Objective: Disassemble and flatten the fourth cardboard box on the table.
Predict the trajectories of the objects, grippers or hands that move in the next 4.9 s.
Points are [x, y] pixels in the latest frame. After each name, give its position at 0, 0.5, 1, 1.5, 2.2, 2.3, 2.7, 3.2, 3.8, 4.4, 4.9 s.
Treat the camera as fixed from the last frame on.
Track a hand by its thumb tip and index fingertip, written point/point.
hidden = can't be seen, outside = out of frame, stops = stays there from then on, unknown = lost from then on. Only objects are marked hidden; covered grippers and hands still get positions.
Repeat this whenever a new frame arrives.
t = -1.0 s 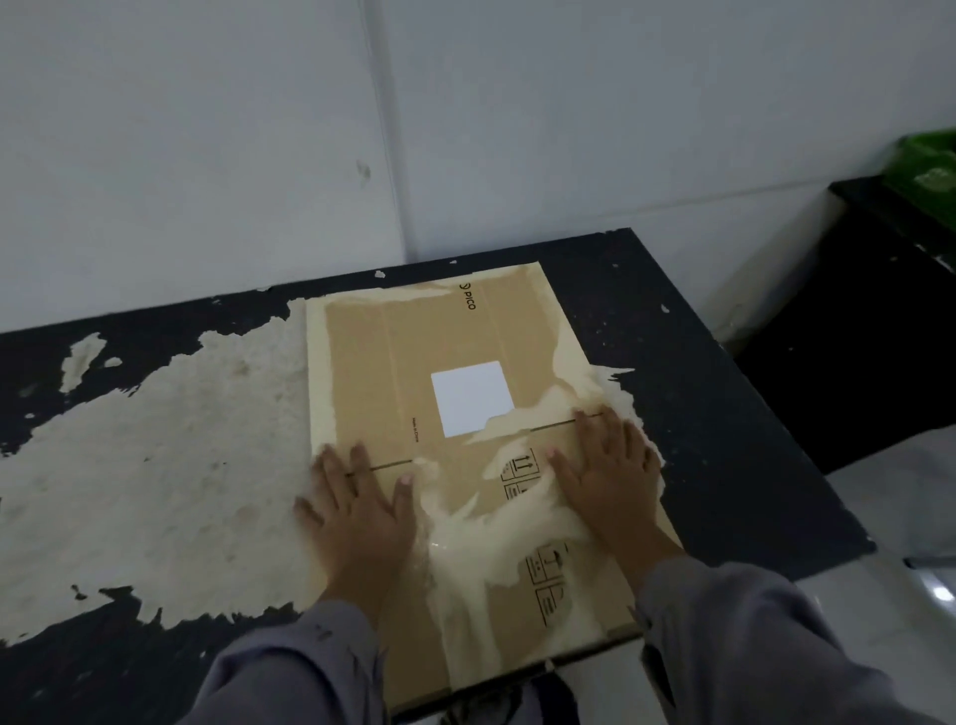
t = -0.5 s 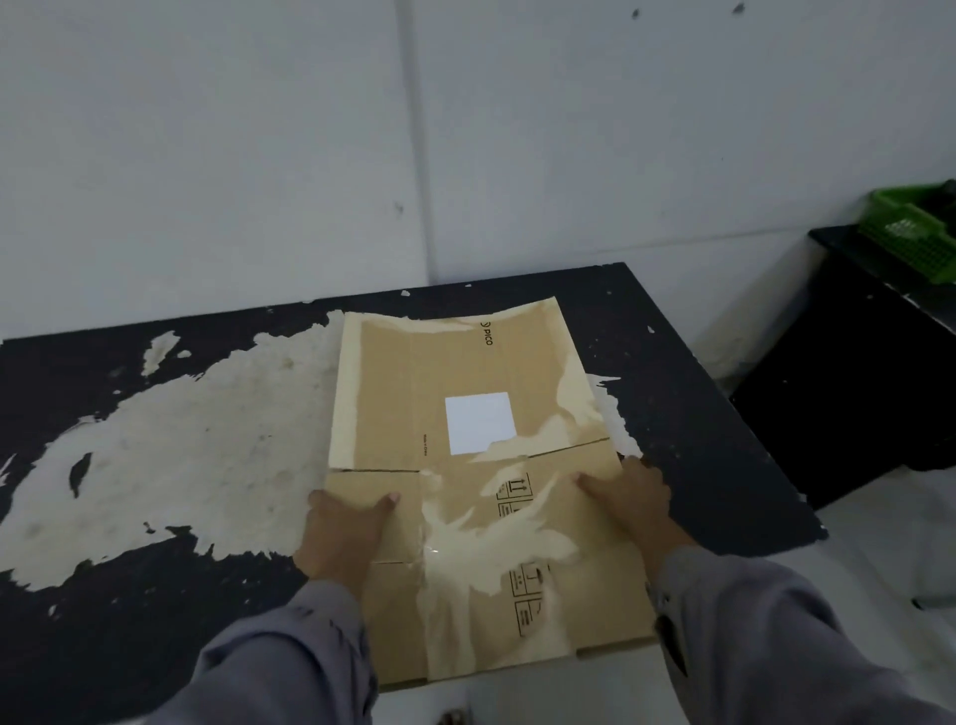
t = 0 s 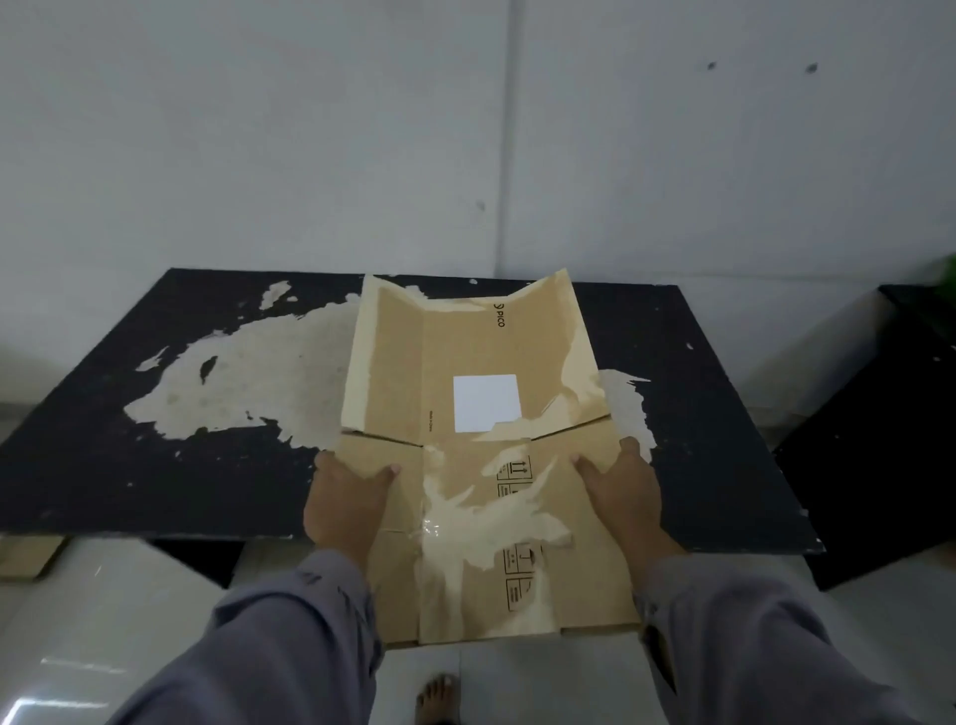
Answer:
flattened brown cardboard box with white label: [485, 453] [283, 453] outside outside outside outside outside outside outside outside [2, 508]
left hand: [398, 464]/[342, 469] [158, 499]/[76, 525] outside outside outside outside outside outside outside outside outside
right hand: [577, 454]/[613, 453] [391, 427]/[430, 419] [46, 442]/[107, 429] outside outside outside outside outside outside outside [42, 513]/[68, 508]

